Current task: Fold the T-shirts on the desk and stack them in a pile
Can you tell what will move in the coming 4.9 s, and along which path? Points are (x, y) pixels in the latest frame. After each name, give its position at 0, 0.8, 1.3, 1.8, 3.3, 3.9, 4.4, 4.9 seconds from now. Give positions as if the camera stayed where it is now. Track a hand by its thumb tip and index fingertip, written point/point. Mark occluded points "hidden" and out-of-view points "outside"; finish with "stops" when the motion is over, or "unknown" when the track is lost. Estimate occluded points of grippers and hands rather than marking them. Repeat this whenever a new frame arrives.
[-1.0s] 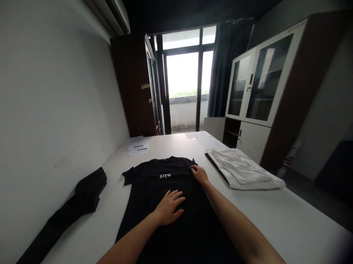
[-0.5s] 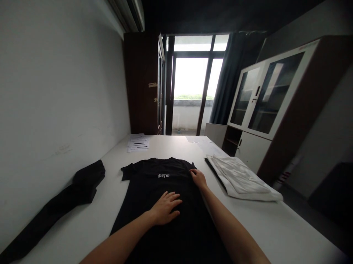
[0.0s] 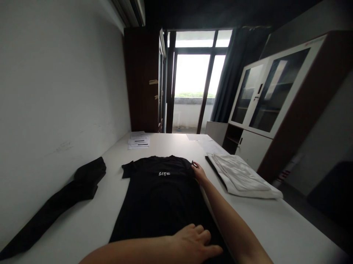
black printed T-shirt: (164, 199) (163, 202) (157, 202) (151, 202) (150, 205) stops
left hand: outside/(223, 252) (209, 252)/(210, 244) (191, 247)/(191, 241) (175, 249)/(179, 244) (125, 173)/(126, 172) (132, 176)/(131, 171) (133, 170)/(136, 164) (151, 182)/(156, 173)
right hand: (192, 166)/(192, 163) (194, 168)/(193, 164) (186, 157)/(185, 156) unknown

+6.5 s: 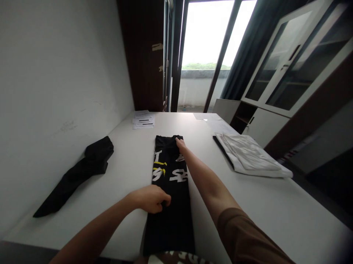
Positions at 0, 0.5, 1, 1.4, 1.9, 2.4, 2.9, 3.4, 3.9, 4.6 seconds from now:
black printed T-shirt: (171, 180) (171, 179) (172, 179) (172, 179) (171, 179) (173, 175) (176, 168) stops
left hand: (159, 207)/(168, 207) (169, 200)/(171, 200) (175, 214)/(183, 205) (180, 228)/(186, 211) (181, 224)/(190, 208) (181, 215)/(189, 209) (177, 213)/(183, 206) (167, 191)/(176, 184) (177, 208)/(175, 203) (171, 204)/(177, 201)
right hand: (175, 137)/(174, 138) (172, 136)/(171, 138) (177, 140)/(179, 138) (182, 144)/(179, 141) (180, 149)/(182, 145) (180, 149)/(179, 145) (183, 145)/(183, 144) (185, 157)/(183, 155) (180, 161)/(178, 161) (181, 162)/(178, 160)

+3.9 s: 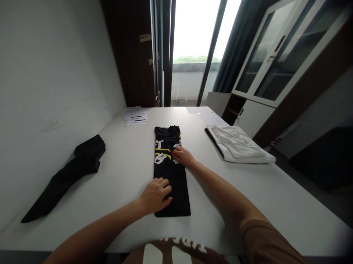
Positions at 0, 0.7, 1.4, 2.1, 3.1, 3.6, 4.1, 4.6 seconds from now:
left hand: (170, 199)/(168, 194) (165, 196)/(170, 193) (160, 201)/(175, 187) (160, 210)/(175, 198) (173, 220)/(175, 213) (152, 184)/(162, 183) (154, 193)/(165, 176) (161, 200)/(175, 195)

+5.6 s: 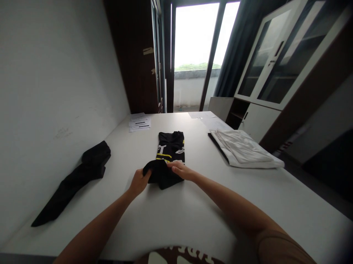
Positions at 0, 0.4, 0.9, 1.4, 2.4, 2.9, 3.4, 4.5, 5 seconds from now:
black printed T-shirt: (168, 160) (166, 159) (166, 157) (166, 158) (169, 174) (168, 174) (168, 172) (168, 172) (169, 169)
left hand: (152, 170)/(148, 178) (144, 165)/(144, 172) (148, 165)/(149, 167) (143, 163)/(149, 167) unknown

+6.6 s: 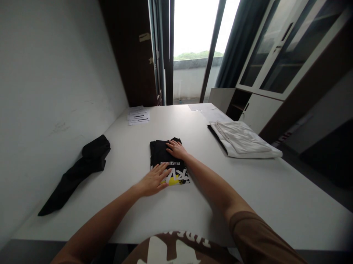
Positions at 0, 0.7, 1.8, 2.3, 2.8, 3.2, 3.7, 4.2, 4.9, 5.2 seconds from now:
left hand: (169, 184)/(173, 169) (168, 184)/(173, 170) (169, 175)/(171, 164) (170, 151)/(167, 145) (166, 150)/(164, 144) (168, 158)/(164, 147) (168, 161)/(164, 148) (166, 170)/(163, 156) (167, 174)/(165, 157) (165, 176)/(165, 158)
right hand: (167, 150)/(166, 144) (167, 150)/(166, 144) (167, 149)/(166, 144) (171, 146)/(171, 141) (171, 146)/(173, 140) (172, 146)/(173, 140) (169, 155)/(170, 147) (169, 167)/(169, 155) (168, 174)/(166, 161) (168, 176)/(166, 160)

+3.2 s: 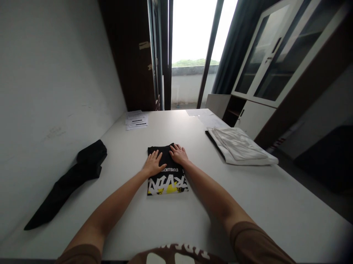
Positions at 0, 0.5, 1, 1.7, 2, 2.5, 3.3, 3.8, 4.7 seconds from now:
left hand: (166, 165)/(162, 153) (166, 167)/(162, 154) (164, 177)/(161, 162) (165, 182)/(163, 164) (163, 183)/(163, 164) (163, 184)/(160, 166) (164, 184)/(163, 168) (168, 188)/(171, 182) (172, 190)/(173, 191)
right hand: (170, 151)/(171, 146) (167, 162)/(168, 153) (167, 174)/(167, 162) (166, 182)/(164, 167) (165, 183)/(164, 167) (165, 191)/(162, 169) (165, 186)/(162, 170) (168, 175)/(166, 165) (177, 163)/(182, 155)

